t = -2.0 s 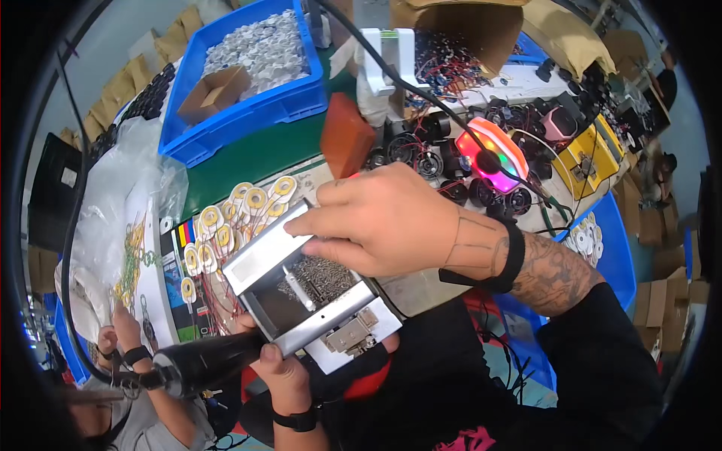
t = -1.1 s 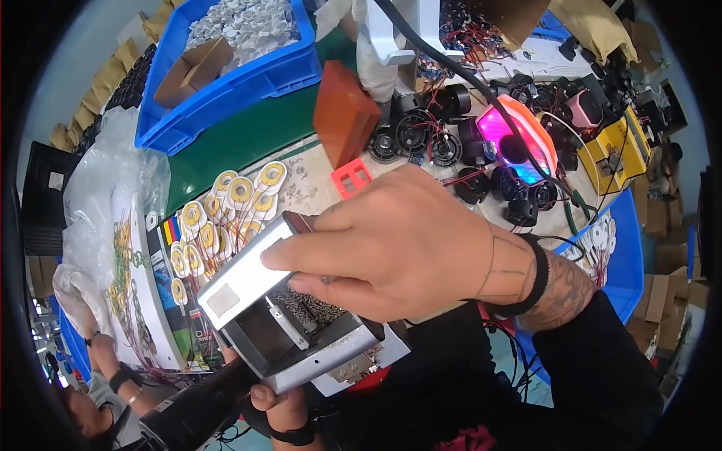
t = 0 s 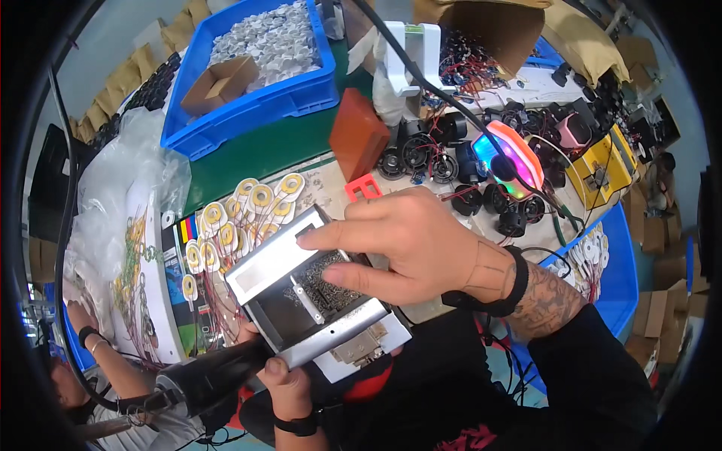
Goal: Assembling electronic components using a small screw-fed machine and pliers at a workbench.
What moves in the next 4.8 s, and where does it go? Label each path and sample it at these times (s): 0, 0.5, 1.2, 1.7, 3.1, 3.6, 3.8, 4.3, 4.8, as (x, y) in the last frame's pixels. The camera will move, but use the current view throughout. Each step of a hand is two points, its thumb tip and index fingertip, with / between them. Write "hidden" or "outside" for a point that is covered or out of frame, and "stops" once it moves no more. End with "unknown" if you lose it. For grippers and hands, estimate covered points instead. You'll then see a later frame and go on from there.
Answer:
silver screw feeder machine: (314, 293) (316, 293) (313, 291) (314, 294) (319, 284) (315, 289) (310, 297) (298, 351) (299, 324)
black corded electric screwdriver: (214, 373) (213, 364) (183, 344) (187, 347) (235, 362) (211, 379) (185, 387) (172, 408) (181, 397)
small clear-handled screwdriver: hidden (402, 211) hidden hidden (397, 266) (382, 256) (390, 266) (403, 284) (407, 276)
left hand: (268, 362)/(257, 323) (272, 354)/(269, 323) (233, 305)/(247, 307) (239, 311)/(250, 309) (293, 345)/(267, 306) (259, 356)/(250, 326) (229, 357)/(223, 341) (159, 319)/(165, 319) (215, 355)/(219, 346)
right hand: (338, 276)/(316, 238) (359, 226)/(345, 189) (386, 153)/(380, 159) (324, 266)/(315, 234) (357, 291)/(351, 226) (362, 271)/(348, 229) (390, 264)/(380, 244) (404, 288)/(392, 287) (405, 282)/(393, 279)

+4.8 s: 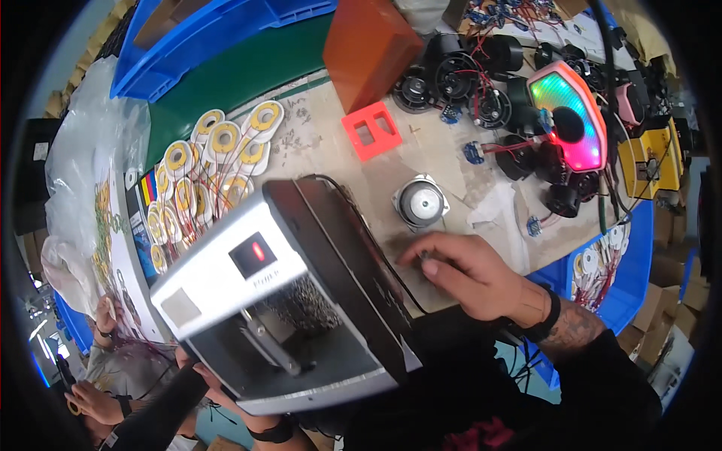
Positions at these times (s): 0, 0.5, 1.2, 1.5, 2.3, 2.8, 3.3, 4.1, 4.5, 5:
silver screw feeder machine: (282, 304) (273, 298) (242, 369) (177, 433) hidden hidden hidden hidden hidden (245, 359)
black corded electric screwdriver: (161, 414) (158, 399) (155, 379) (135, 403) (138, 405) (140, 409) hidden hidden outside (155, 388)
small clear-handled screwdriver: (426, 258) (414, 261) (123, 297) hidden hidden hidden hidden hidden hidden outside
left hand: (186, 357)/(191, 341) (232, 335)/(217, 319) (239, 338)/(218, 322) (219, 352)/(206, 334) (211, 363)/(203, 346) (212, 368)/(211, 350) outside/(184, 419) (194, 448)/(206, 424) (242, 419)/(242, 384) (212, 342)/(195, 332)
right hand: (424, 269)/(406, 261) (349, 366)/(340, 341) (292, 349)/(290, 281) unknown

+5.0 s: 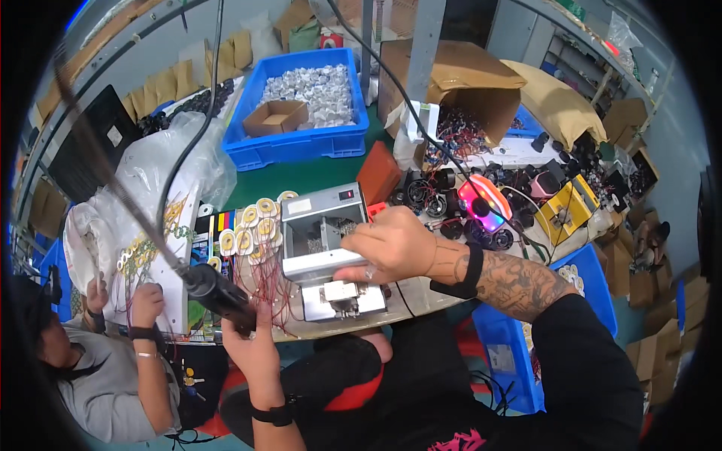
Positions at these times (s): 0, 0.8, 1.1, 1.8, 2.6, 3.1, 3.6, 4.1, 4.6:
silver screw feeder machine: (331, 250) (347, 242) (348, 244) stops
black corded electric screwdriver: (220, 297) (270, 237) stops
small clear-handled screwdriver: (384, 229) (420, 265) (447, 318) (414, 325) (405, 325) (410, 329) (408, 327) stops
left hand: (263, 306)/(246, 302) (307, 301)/(301, 307) (341, 283)/(338, 253) (351, 263)/(335, 246) (347, 266)/(341, 226) stops
right hand: (342, 274)/(351, 245) (403, 281)/(399, 263) (422, 331)/(423, 316) (422, 337)/(430, 333) (409, 339)/(415, 336) (413, 342)/(424, 339) (412, 341)/(421, 338) (409, 341)/(413, 336) (410, 337)/(415, 333)

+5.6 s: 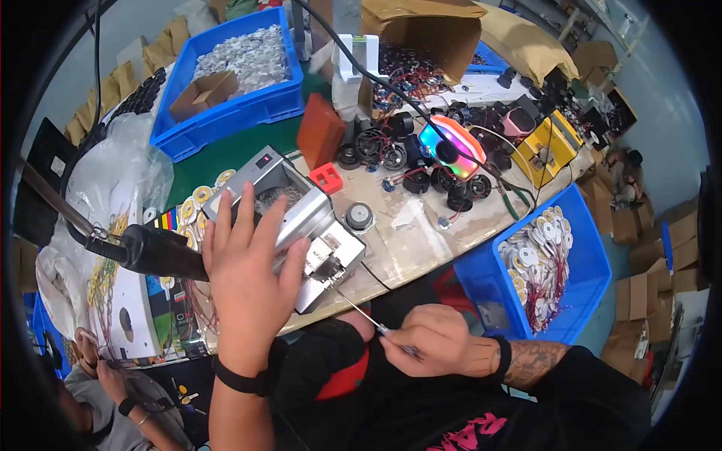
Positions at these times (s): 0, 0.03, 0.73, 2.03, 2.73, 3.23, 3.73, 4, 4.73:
silver screw feeder machine: (290, 225) (291, 225) (280, 233) (282, 255) (245, 201) (227, 146) (195, 149) (160, 159) (150, 205)
small clear-handled screwdriver: (381, 328) (386, 330) (342, 191) hidden hidden hidden hidden hidden hidden
left hand: (298, 245)/(279, 202) (296, 244)/(276, 200) (294, 271)/(193, 222) (195, 274)/(201, 223) (96, 146)/(146, 114) unknown
right hand: (385, 338)/(389, 332) (387, 338)/(393, 332) (320, 246)/(308, 161) (339, 274)/(310, 187) (228, 45)/(267, 56) unknown

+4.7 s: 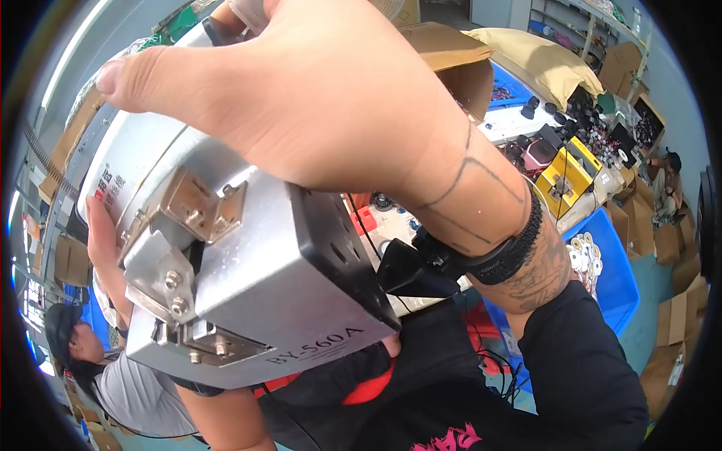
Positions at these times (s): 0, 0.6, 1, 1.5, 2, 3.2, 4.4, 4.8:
silver screw feeder machine: (237, 248) (247, 258) (299, 254) (312, 258) stops
left hand: (88, 202)/(132, 169) (96, 213)/(143, 175) (259, 279)/(207, 202) (312, 286)/(261, 231) (308, 296)/(255, 250) (308, 319)/(288, 292) (303, 310)/(280, 283) (316, 305)/(288, 277)
right hand: (111, 91)/(222, 118) (135, 107)/(240, 121) (299, 244)/(326, 195) (326, 279)/(332, 238) (360, 226)/(366, 209) outside outside unknown

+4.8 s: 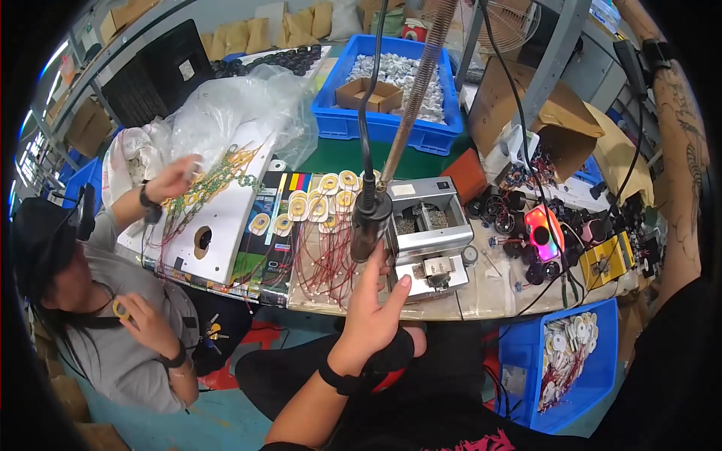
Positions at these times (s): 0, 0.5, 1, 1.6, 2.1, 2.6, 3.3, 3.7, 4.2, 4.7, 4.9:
left hand: (405, 282)/(380, 240) (409, 281)/(384, 239) (386, 272)/(369, 237) (405, 279)/(412, 247) (373, 259)/(363, 240) (428, 283)/(430, 254) (430, 285)/(433, 262) (428, 281)/(427, 267) (434, 272)/(438, 260) stops

